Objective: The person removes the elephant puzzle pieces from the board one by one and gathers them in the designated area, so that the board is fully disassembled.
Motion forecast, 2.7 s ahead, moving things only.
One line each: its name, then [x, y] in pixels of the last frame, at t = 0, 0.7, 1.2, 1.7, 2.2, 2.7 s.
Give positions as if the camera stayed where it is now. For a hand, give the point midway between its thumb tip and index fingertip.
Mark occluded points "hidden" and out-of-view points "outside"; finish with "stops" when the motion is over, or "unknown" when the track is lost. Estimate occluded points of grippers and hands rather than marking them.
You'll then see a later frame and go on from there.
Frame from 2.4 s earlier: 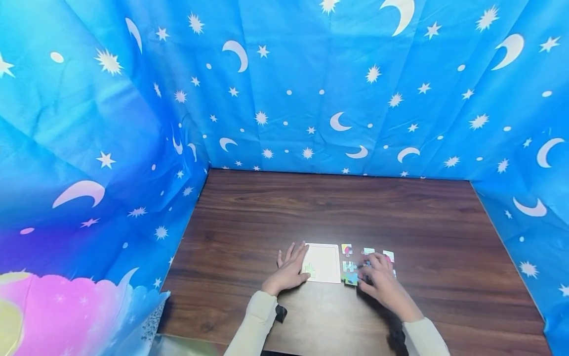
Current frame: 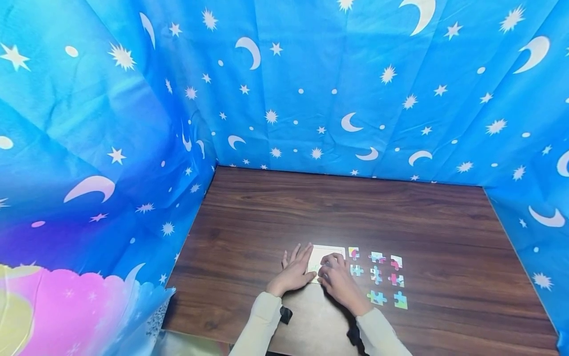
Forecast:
light green corner puzzle piece: [317, 274] [321, 272] [323, 268] [346, 279] [353, 291] [354, 291]
right hand: [322, 278] [328, 274] [331, 275] [354, 285] [362, 297] [366, 287]

